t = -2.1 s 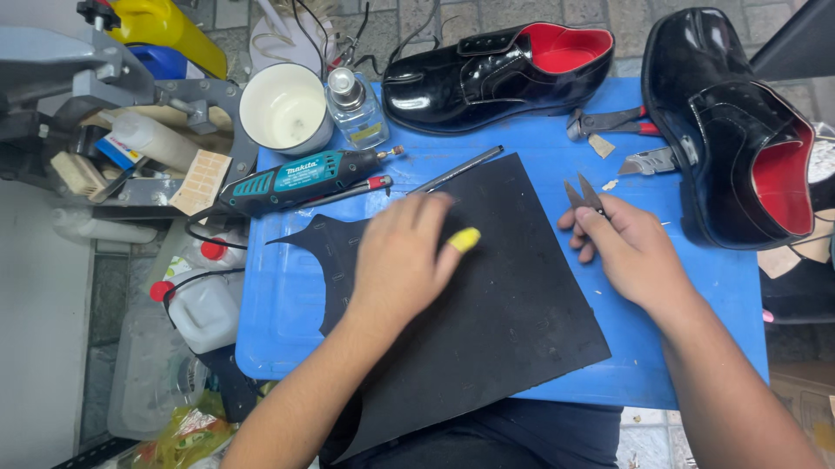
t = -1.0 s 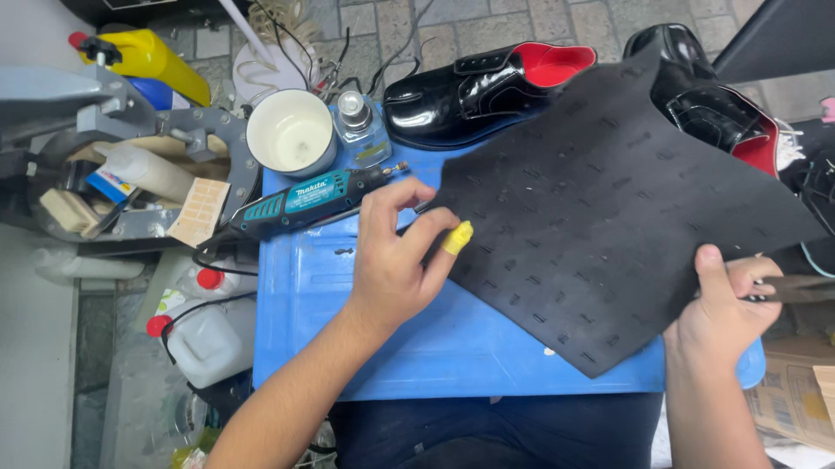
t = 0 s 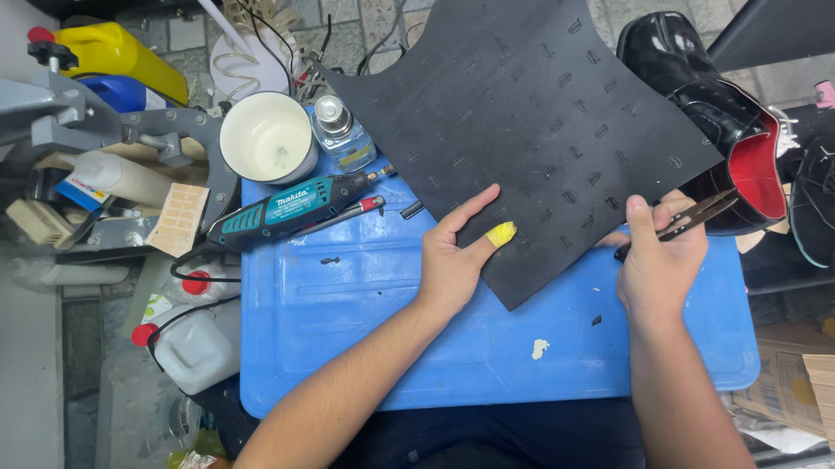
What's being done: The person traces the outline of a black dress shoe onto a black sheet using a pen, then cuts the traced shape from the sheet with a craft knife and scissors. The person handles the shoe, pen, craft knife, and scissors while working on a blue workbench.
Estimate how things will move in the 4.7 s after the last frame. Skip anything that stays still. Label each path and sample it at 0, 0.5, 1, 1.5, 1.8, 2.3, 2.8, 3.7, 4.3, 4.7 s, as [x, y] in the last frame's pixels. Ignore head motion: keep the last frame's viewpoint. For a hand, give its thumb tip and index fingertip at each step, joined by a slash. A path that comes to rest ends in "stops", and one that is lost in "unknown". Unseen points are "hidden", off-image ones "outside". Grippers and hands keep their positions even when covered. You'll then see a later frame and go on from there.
black rubber sheet: [522, 137] [537, 131] [527, 136] [539, 129] [544, 128] [550, 132] [546, 139] [540, 145] stops
small black thread-snip scissors: [685, 221] [604, 279] [602, 270] [600, 268] [603, 270] [601, 274] [609, 262] stops
left hand: [507, 234]/[498, 193] [517, 224]/[503, 184] [516, 229]/[502, 190] [556, 308]/[573, 267] [566, 277]/[587, 242] [564, 283]/[589, 257] [566, 291]/[591, 267] [568, 300]/[588, 275] stops
right hand: [636, 206]/[659, 223] [632, 256]/[589, 245] [624, 247]/[591, 250] [620, 248]/[585, 233] [622, 246]/[587, 255] [617, 247]/[597, 264] [617, 243]/[606, 270] [617, 227]/[605, 244] [633, 232]/[608, 251] [626, 233]/[608, 253]

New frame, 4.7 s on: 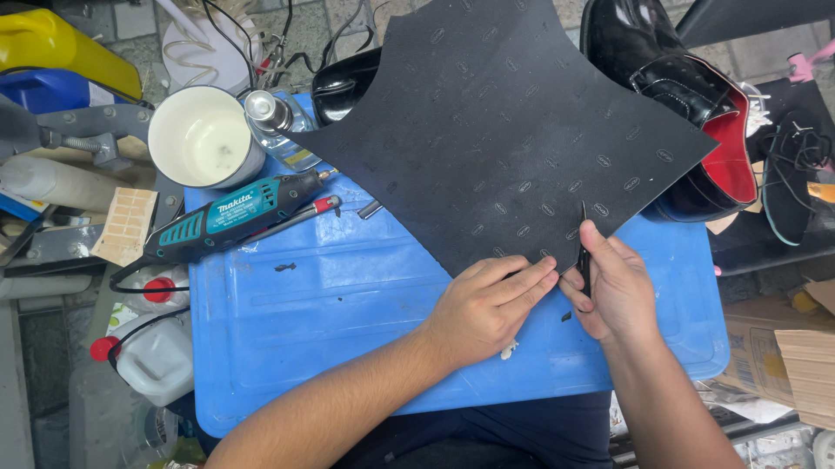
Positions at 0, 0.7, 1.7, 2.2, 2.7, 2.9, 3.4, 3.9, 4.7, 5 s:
black rubber sheet: [500, 137] [499, 140] [495, 142] [495, 145] [477, 164] [479, 161] [487, 167] [493, 173] stops
small black thread-snip scissors: [584, 255] [583, 271] [582, 261] [584, 263] [575, 314] [598, 323] [594, 324] [581, 312] [574, 298] [573, 299]
left hand: [536, 298]/[556, 274] [535, 299]/[554, 271] [535, 300]/[554, 277] [528, 305]/[549, 281] [533, 291]/[540, 257] [537, 291]/[540, 269] [538, 298]/[531, 298] [549, 319]/[551, 312] [554, 316]/[549, 313] [554, 313]/[552, 311]
right hand: [596, 225]/[578, 247] [598, 238]/[587, 252] [585, 222]/[591, 250] [591, 228]/[574, 248] [570, 294]/[550, 297] [598, 313]/[573, 272] [589, 293]/[565, 272] [589, 276]/[562, 295] [580, 264]/[562, 287] [580, 266]/[560, 283]

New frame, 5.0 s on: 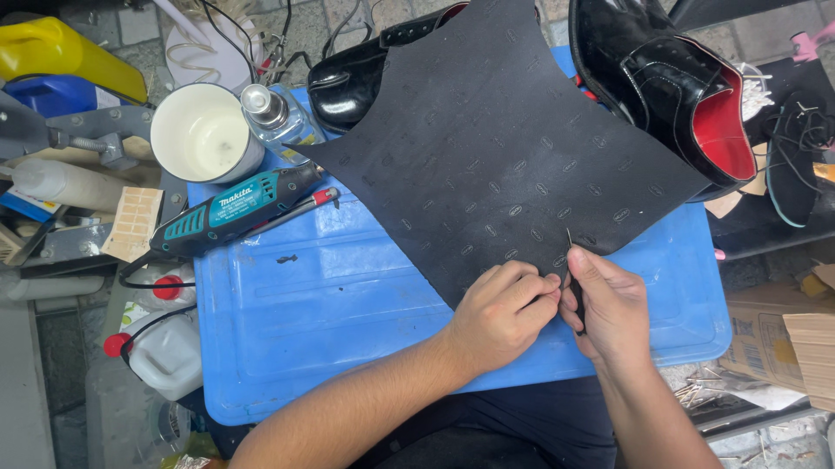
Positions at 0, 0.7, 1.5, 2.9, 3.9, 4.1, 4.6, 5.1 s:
black rubber sheet: [493, 159] [489, 163] [509, 211] [493, 150] [504, 145] [510, 146] stops
small black thread-snip scissors: [574, 284] [579, 278] [578, 328] [541, 290] [553, 280] [553, 280] [552, 275] [552, 266]
left hand: [555, 297]/[553, 295] [554, 305]/[548, 306] [458, 297]/[375, 249] [431, 180]/[381, 132] [502, 296]/[498, 291] [502, 299]/[496, 298] [503, 298]/[495, 300] [508, 298]/[506, 296]
right hand: [580, 251]/[561, 269] [574, 243]/[570, 276] [594, 296]/[576, 319] [559, 268]/[532, 287] [559, 252]/[540, 276] [562, 245]/[545, 274] [556, 247]/[542, 280] [552, 240]/[544, 271]

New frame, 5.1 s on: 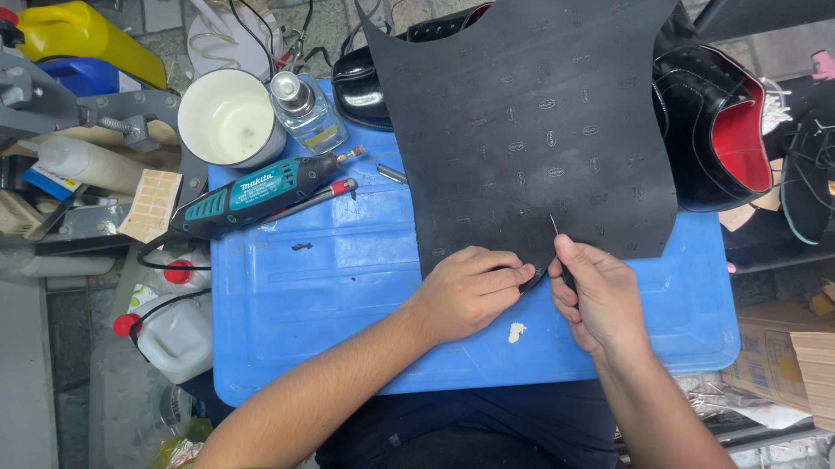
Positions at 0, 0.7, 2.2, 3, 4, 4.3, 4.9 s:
black rubber sheet: [532, 137] [529, 139] [540, 146] [544, 147] [532, 205] [517, 199] [527, 196]
small black thread-snip scissors: [565, 264] [567, 261] [567, 248] [548, 232] [516, 305] [509, 293] [522, 285]
left hand: [520, 292]/[519, 290] [521, 294]/[514, 297] [537, 285]/[543, 270] [531, 295]/[540, 279] [441, 204]/[436, 140] [467, 293]/[453, 261] [474, 293]/[483, 265]
right hand: [567, 238]/[556, 268] [567, 234]/[561, 268] [567, 233]/[562, 253] [549, 226]/[549, 242] [524, 272]/[514, 304] [517, 261]/[503, 285] [516, 251]/[511, 278]

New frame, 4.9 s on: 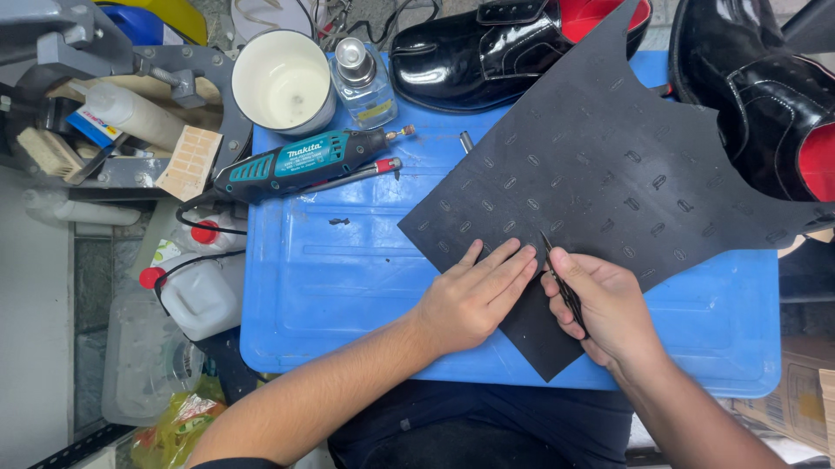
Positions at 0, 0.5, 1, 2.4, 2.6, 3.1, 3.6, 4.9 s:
black rubber sheet: [587, 195] [585, 195] [584, 201] [589, 201] [600, 201] [606, 192] [586, 190] [549, 236]
small black thread-snip scissors: [564, 287] [557, 271] [566, 288] [570, 306] [568, 288] [571, 277] [581, 289] hidden
left hand: [516, 290]/[530, 262] [517, 292]/[532, 266] [517, 291]/[529, 264] [470, 235]/[459, 162] [470, 255]/[499, 174] [479, 256]/[502, 176] [484, 256]/[503, 172] [448, 253]/[468, 164]
right hand: [562, 252]/[551, 278] [559, 253]/[548, 279] [563, 252]/[552, 284] [570, 278]/[553, 305] [574, 291]/[548, 282] [578, 277]/[546, 274] [584, 252]/[570, 285] [617, 318]/[604, 313]

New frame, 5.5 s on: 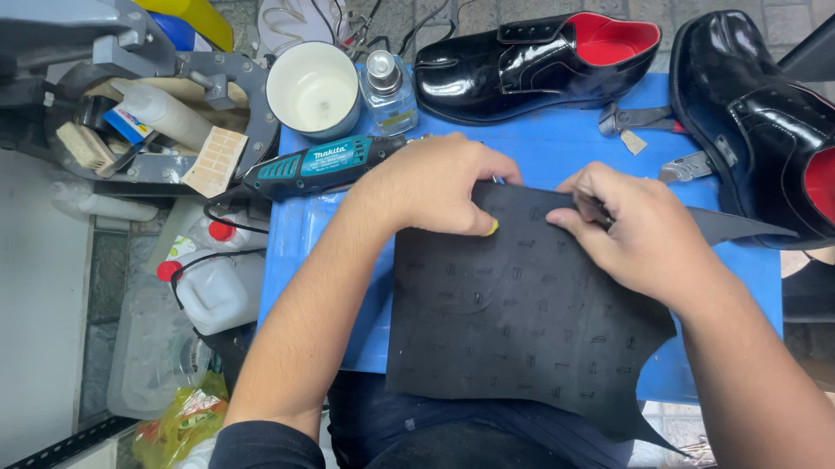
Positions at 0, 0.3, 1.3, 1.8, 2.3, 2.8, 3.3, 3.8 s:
black rubber sheet: [528, 300] [582, 236] [598, 260] [577, 288] [580, 171] [548, 168] stops
small black thread-snip scissors: [594, 211] [753, 214] [715, 331] [680, 377] [649, 292] [643, 301] [617, 338] [612, 326]
left hand: [473, 230]/[504, 191] [508, 175]/[484, 108] [493, 245]/[482, 193] [497, 249]/[487, 201] [538, 109]/[576, 37] [580, 321]/[577, 274] [555, 284]/[553, 261] [557, 291]/[556, 270]
right hand: [551, 225]/[590, 213] [682, 209]/[730, 216] [664, 301]/[695, 329] [635, 352]/[665, 367] [618, 270]/[646, 281] [619, 282]/[645, 286] [623, 312]/[583, 315] [613, 294]/[580, 314]

